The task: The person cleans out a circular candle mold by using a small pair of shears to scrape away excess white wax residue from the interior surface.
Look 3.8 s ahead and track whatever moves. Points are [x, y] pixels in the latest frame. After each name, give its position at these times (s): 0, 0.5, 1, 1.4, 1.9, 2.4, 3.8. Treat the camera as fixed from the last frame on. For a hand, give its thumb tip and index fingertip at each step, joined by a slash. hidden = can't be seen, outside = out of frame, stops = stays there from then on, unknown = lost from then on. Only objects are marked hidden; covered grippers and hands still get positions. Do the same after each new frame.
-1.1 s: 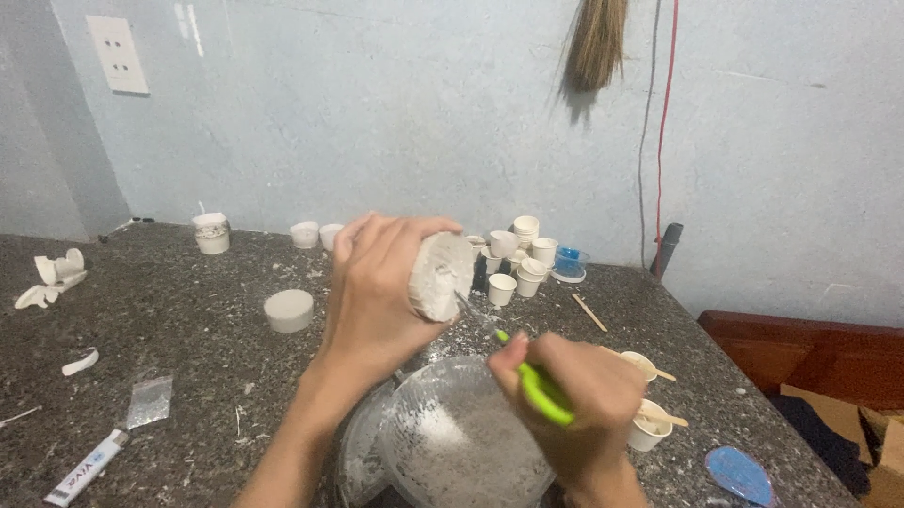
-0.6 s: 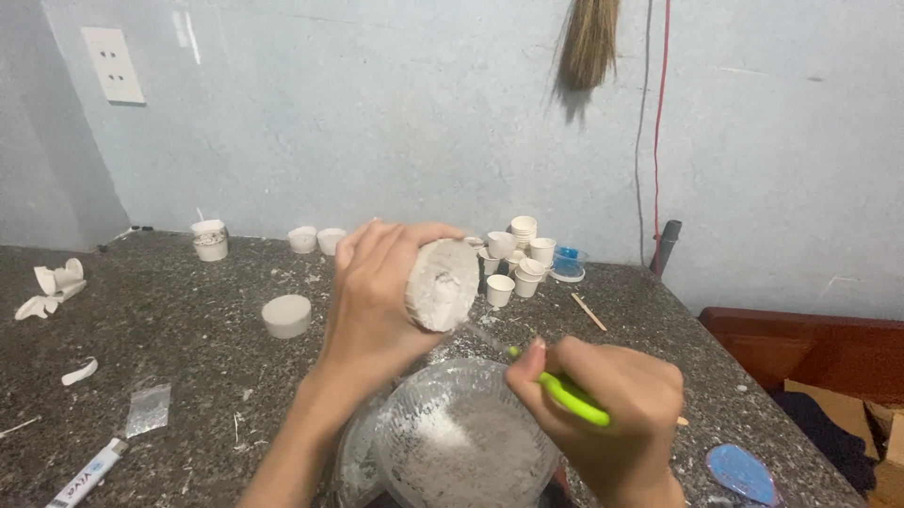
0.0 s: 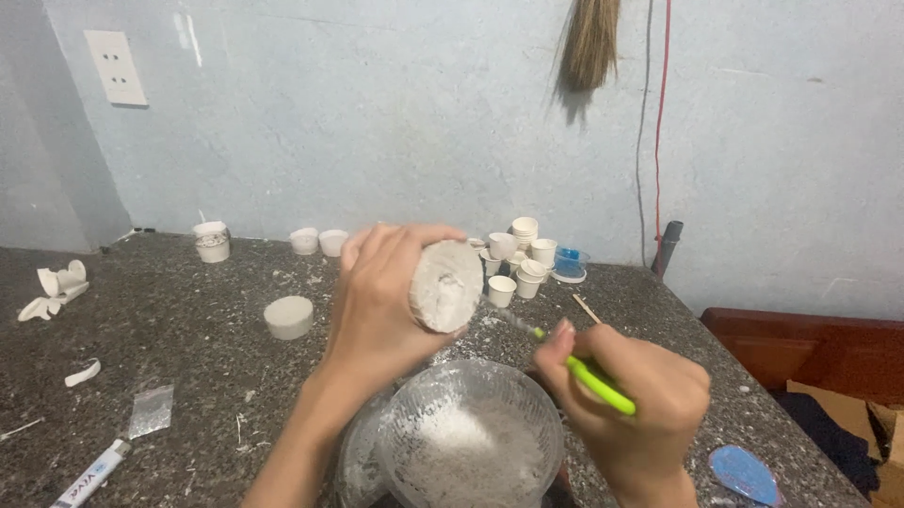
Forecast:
round grey-white candle mold: [445, 286] [448, 289] [455, 294] [459, 297] [457, 292] [460, 292] [440, 305]
small green-handled shears: [572, 363] [568, 360] [559, 369] [577, 355] [595, 361] [606, 360] [540, 381]
left hand: [479, 322]/[460, 237] [479, 315]/[470, 237] [481, 319]/[479, 240] [483, 322]/[487, 243] [483, 322]/[479, 240] [482, 330]/[478, 241] [462, 333]/[461, 254]
right hand: [563, 326]/[576, 382] [560, 321]/[582, 384] [548, 332]/[576, 396] [563, 319]/[567, 374] [575, 325]/[573, 376] [578, 320]/[591, 390] [535, 347]/[550, 406]

